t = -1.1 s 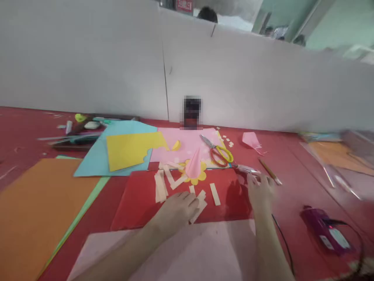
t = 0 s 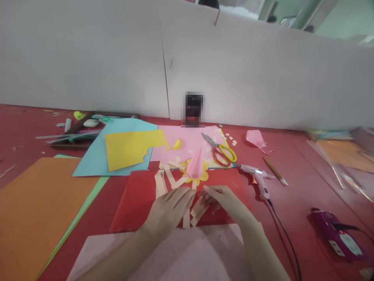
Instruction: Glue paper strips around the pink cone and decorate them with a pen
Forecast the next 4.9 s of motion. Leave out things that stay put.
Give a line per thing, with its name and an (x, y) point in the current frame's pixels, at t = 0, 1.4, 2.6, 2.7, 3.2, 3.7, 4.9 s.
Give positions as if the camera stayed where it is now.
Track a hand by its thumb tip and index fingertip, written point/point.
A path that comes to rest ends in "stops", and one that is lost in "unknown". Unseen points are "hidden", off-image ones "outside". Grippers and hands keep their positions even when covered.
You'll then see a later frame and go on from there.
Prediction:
left hand: (152, 202)/(157, 196) (151, 204)/(159, 205) (162, 203)/(160, 203) (160, 199)/(159, 201) (159, 198)/(158, 190) (157, 203)/(158, 201) (158, 202)/(160, 200)
right hand: (168, 189)/(165, 202) (169, 186)/(166, 188) (166, 188)/(160, 188) (166, 188)/(160, 188) (166, 186)/(161, 186) (167, 184)/(165, 192) (170, 183)/(165, 183)

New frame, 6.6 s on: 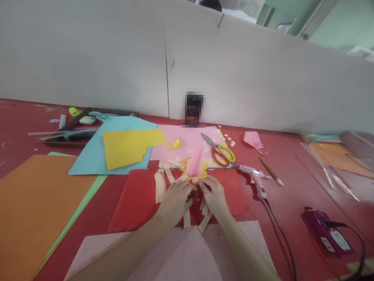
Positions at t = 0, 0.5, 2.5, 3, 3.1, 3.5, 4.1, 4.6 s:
left hand: (155, 199)/(158, 197) (154, 200)/(157, 199) (164, 139)/(164, 138) (161, 154)/(165, 153) (160, 155)/(164, 151) (148, 187)/(151, 186) (150, 226)/(147, 229) (143, 226)/(150, 226)
right hand: (164, 184)/(160, 191) (166, 181)/(161, 186) (191, 172)/(182, 171) unknown

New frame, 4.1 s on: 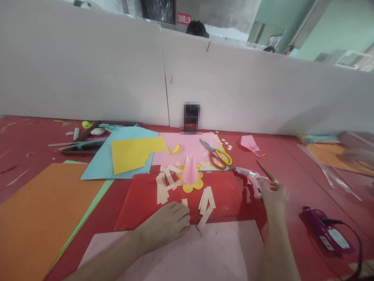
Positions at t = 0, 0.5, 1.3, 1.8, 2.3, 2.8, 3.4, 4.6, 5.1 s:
pink hot glue gun: (251, 177) (247, 176) (223, 173) (211, 179) (210, 180) (212, 180) (214, 178) stops
beige paper strip: (185, 205) (183, 209) (178, 189) (178, 189) (177, 189) (177, 190) (188, 188) (188, 191) (191, 194)
left hand: (150, 226)/(148, 229) (144, 226)/(150, 226) (137, 202)/(143, 202) (139, 201)/(144, 199) (139, 200)/(144, 200) (137, 200)/(144, 199) (144, 203)/(154, 200) (145, 205)/(154, 202) (154, 211)/(152, 204)
right hand: (226, 180)/(231, 184) (214, 182)/(219, 185) (186, 186)/(195, 180) (177, 194)/(185, 189) (180, 195)/(184, 189) (181, 194)/(186, 187) (181, 193)/(188, 190) stops

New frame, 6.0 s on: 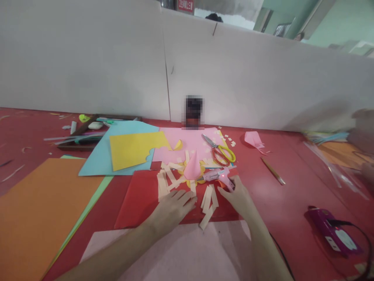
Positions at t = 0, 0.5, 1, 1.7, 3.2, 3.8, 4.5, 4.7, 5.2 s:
pink hot glue gun: (220, 176) (220, 175) (220, 175) (238, 172) stops
left hand: (153, 207)/(159, 202) (154, 197)/(154, 187) (155, 193)/(155, 186) (154, 197)/(154, 196) (153, 204)/(150, 210) (153, 204)/(150, 211) (155, 205)/(152, 208) (153, 199)/(155, 196) (159, 152)/(156, 150)
right hand: (184, 191)/(191, 187) (184, 190)/(192, 187) (184, 190)/(192, 186) (201, 180)/(209, 178) (165, 196)/(157, 186) (164, 197)/(158, 190) (168, 193)/(163, 185) (190, 179)/(187, 175) (204, 175)/(207, 178)

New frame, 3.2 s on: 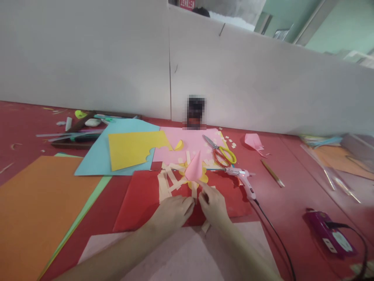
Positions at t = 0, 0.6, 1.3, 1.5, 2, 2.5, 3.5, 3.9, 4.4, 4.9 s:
pink hot glue gun: (241, 177) (241, 177) (241, 177) (241, 177) (241, 175) (245, 172) (243, 174) (243, 173) (246, 170) (233, 170)
beige paper strip: (216, 198) (216, 198) (216, 198) (216, 198) (216, 198) (216, 198) (214, 194) (204, 194) (190, 194) (190, 196)
left hand: (154, 206)/(151, 212) (154, 206)/(151, 213) (157, 207)/(153, 210) (155, 201)/(156, 197) (163, 153)/(160, 151) (165, 152)/(166, 153) (173, 211)/(178, 208) (153, 184)/(163, 179) (151, 201)/(151, 197) (156, 173)/(156, 157)
right hand: (166, 198)/(158, 187) (166, 199)/(159, 191) (170, 194)/(165, 186) (192, 181)/(188, 177) (205, 177)/(207, 180) (208, 177)/(206, 180) (206, 178)/(205, 181) (206, 178)/(205, 180) (208, 175)/(207, 178) (198, 176)/(196, 182)

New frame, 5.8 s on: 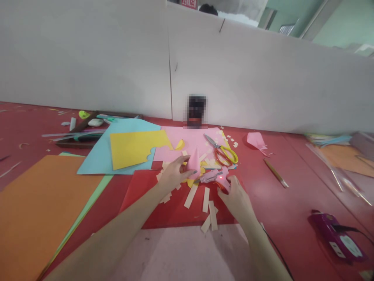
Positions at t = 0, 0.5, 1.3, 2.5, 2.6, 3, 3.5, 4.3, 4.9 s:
pink hot glue gun: (218, 177) (217, 177) (223, 175) (251, 176) stops
beige paper strip: (191, 196) (191, 196) (191, 196) (191, 196) (191, 196) (193, 196) (189, 186) (193, 186) (193, 187)
left hand: (157, 173)/(155, 161) (157, 173)/(154, 161) (156, 174)/(155, 161) (150, 214)/(148, 206) (149, 211)/(148, 208) (146, 208)/(152, 210) (142, 205)/(150, 205) (151, 202)/(155, 205) (150, 203)/(155, 204)
right hand: (184, 191)/(188, 185) (184, 190)/(187, 185) (187, 188)/(192, 181) (183, 176)/(182, 178) (174, 176)/(173, 178) (172, 180)/(170, 182) (173, 182)/(170, 185) (166, 185)/(162, 184) (162, 186)/(159, 186)

